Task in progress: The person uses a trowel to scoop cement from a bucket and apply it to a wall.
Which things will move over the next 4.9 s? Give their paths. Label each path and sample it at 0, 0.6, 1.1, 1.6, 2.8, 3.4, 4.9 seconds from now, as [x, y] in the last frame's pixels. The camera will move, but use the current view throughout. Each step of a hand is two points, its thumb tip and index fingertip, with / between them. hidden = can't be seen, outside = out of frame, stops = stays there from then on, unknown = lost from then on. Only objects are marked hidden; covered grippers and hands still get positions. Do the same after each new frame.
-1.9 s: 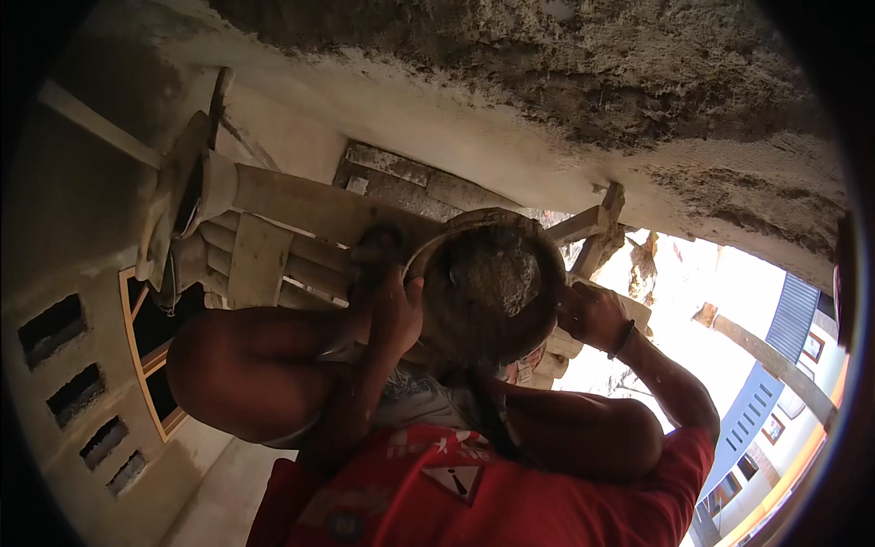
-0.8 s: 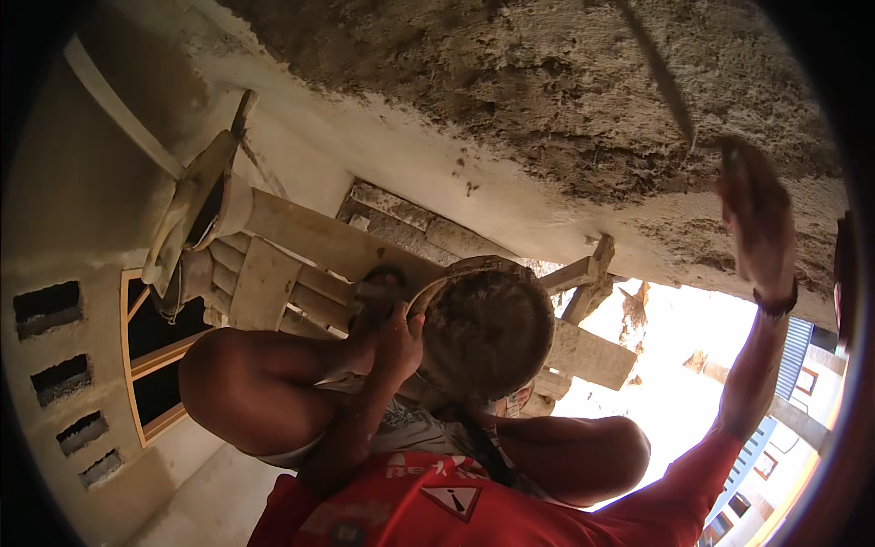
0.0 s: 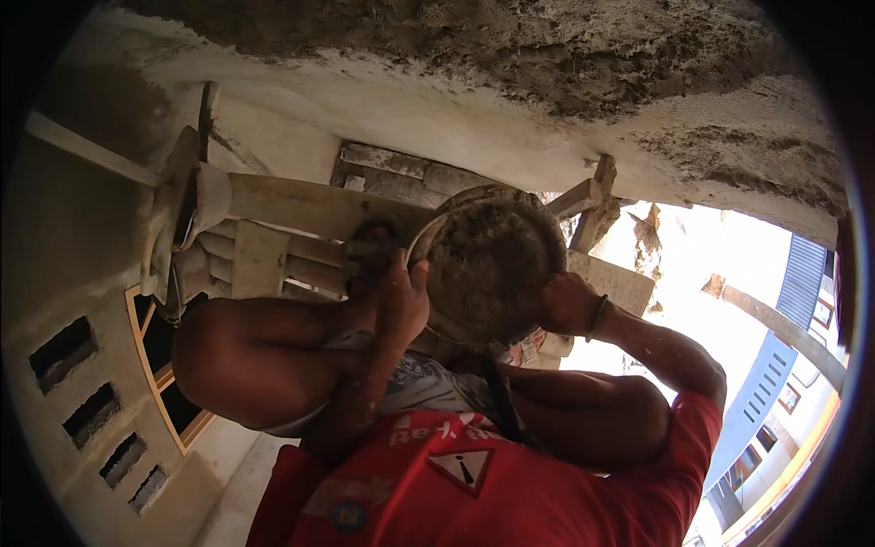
wooden-handled trowel: [517, 284] [523, 260] [521, 306] [637, 149] [525, 261] [540, 334] [499, 282]
cement bucket with wire handle: [487, 268] [484, 268] [492, 237] [481, 273] [487, 271] [494, 238] [492, 269]
left hand: [425, 260]/[410, 257] [418, 262]/[399, 251] [410, 264]/[393, 253] [412, 264]/[393, 255] [423, 262]/[402, 248] [415, 261]/[393, 247] [428, 259]/[409, 250]
right hand: [540, 312]/[535, 303] [574, 289]/[566, 270] [630, 321]/[621, 273] [708, 196]/[698, 186] [572, 290]/[568, 272] [658, 336]/[640, 285] [552, 310]/[546, 290]

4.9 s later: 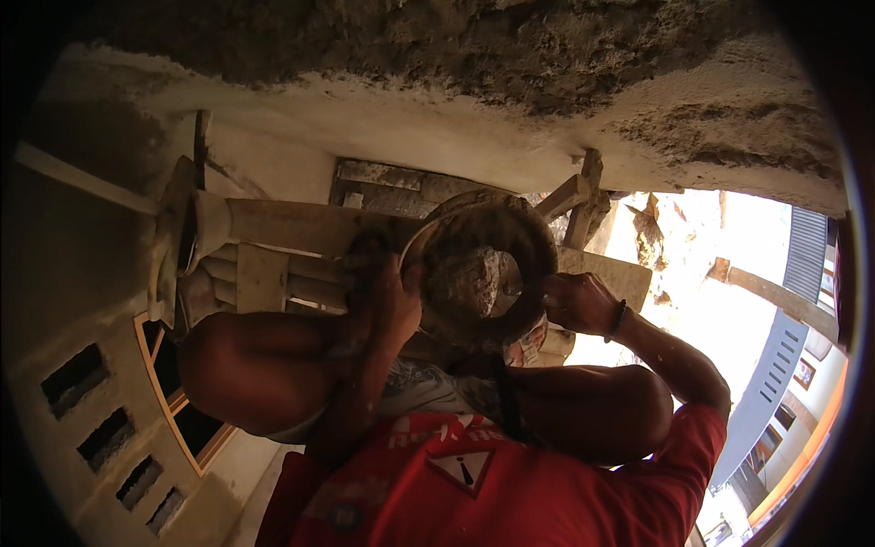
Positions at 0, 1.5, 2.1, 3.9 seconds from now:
wooden-handled trowel: [489, 283] [531, 132] [516, 269] [526, 80]
left hand: [417, 266]/[400, 259] [418, 280]/[401, 267] [424, 273]/[410, 267] [422, 297]/[409, 290]
right hand: [544, 306]/[537, 287] [628, 180]/[613, 157] [542, 286]/[537, 275] [585, 113]/[576, 98]

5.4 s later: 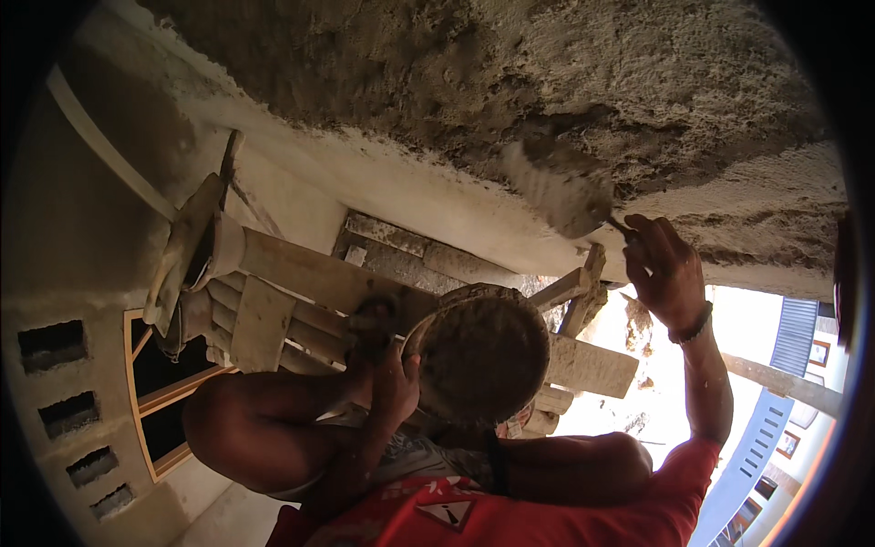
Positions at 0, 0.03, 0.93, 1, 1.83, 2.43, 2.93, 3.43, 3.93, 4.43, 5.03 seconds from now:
wooden-handled trowel: [577, 198] [563, 205] [545, 333] [546, 327] [499, 355] [512, 339] [480, 369] [723, 118] [539, 317] [485, 358] [518, 303]
cement bucket with wire handle: [479, 356] [479, 355] [483, 355] [484, 354] [482, 352] [481, 352] [515, 377] [480, 352] [486, 353] stops
left hand: [418, 358]/[405, 344] [418, 358]/[405, 343] [428, 353]/[416, 346] [429, 352]/[418, 348] [426, 349]/[412, 344] [423, 344]/[408, 335] [421, 348]/[404, 326] [425, 345]/[405, 327] [433, 347]/[420, 341] [427, 345]/[413, 334] [428, 343]/[410, 330]
right hand: [632, 251]/[629, 227] [625, 260]/[622, 239] [599, 354]/[593, 343] [595, 354]/[588, 341] [540, 379]/[542, 369] [556, 360]/[559, 352] [612, 389]/[602, 351] [777, 203]/[764, 176] [580, 340]/[569, 327] [530, 376]/[523, 361] [573, 338]/[570, 322]

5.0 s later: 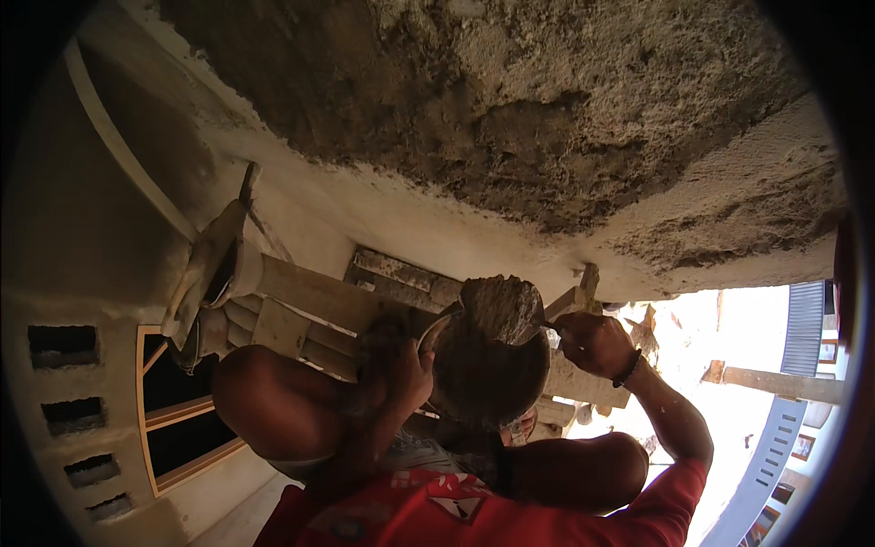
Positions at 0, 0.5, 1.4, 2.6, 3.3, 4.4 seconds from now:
wooden-handled trowel: [514, 312] [405, 367] [526, 321] [502, 371] [542, 315] [550, 335]
right hand: [565, 341]/[561, 326] [542, 336]/[517, 296] [556, 347]/[545, 330] [544, 392]/[542, 378] [608, 343]/[609, 324] [593, 354]/[581, 342]

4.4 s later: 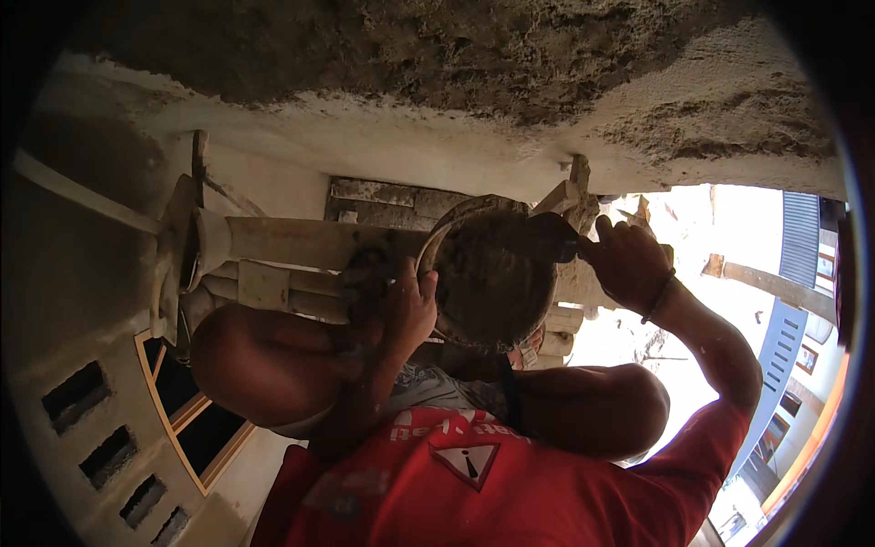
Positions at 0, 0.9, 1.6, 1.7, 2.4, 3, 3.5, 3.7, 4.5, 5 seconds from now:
wooden-handled trowel: [547, 239] [500, 278] [407, 158] [281, 225] hidden [471, 246] [480, 236] [461, 237] [494, 267] [501, 278]
cement bucket with wire handle: [487, 273] [486, 273] [485, 278] [483, 283] [483, 274] [463, 267] [449, 270] [448, 271] [486, 243] [496, 246]
left hand: [435, 274]/[417, 266] [429, 270]/[413, 261] [427, 277]/[403, 265] [427, 280]/[403, 267] [429, 277]/[409, 261] [399, 248]/[390, 241] [417, 302]/[390, 299] [444, 323]/[426, 315] [452, 281]/[433, 261] [465, 273]/[438, 263]
right hand: [598, 258]/[583, 244] [546, 300]/[544, 283] [553, 200]/[545, 170] [504, 225]/[475, 174] [743, 34]/outside [514, 264]/[503, 251] [535, 245]/[531, 234] [506, 243]/[504, 235] [548, 283]/[537, 263] [571, 276]/[564, 261]

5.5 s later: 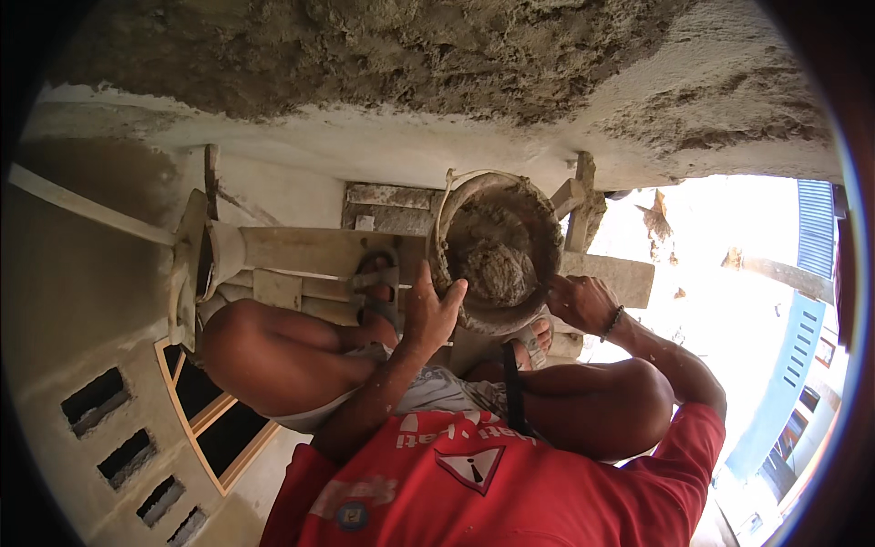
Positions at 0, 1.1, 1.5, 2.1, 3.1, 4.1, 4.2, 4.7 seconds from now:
wooden-handled trowel: [509, 276] [524, 265] hidden [558, 209] [512, 241] [40, 389] [68, 386] [399, 45]
cement bucket with wire handle: [496, 253] [501, 195] [501, 248] [507, 257] [500, 254] [425, 256] [417, 253] [426, 244]
left hand: [463, 281]/[422, 255] [450, 267]/[415, 247] [458, 263]/[422, 247] [460, 264]/[441, 249] [446, 261]/[430, 261] [375, 280]/[367, 270] [376, 281]/[367, 273] [385, 271]/[378, 264]
right hand: [553, 301]/[550, 285] [668, 303]/[665, 256] unknown

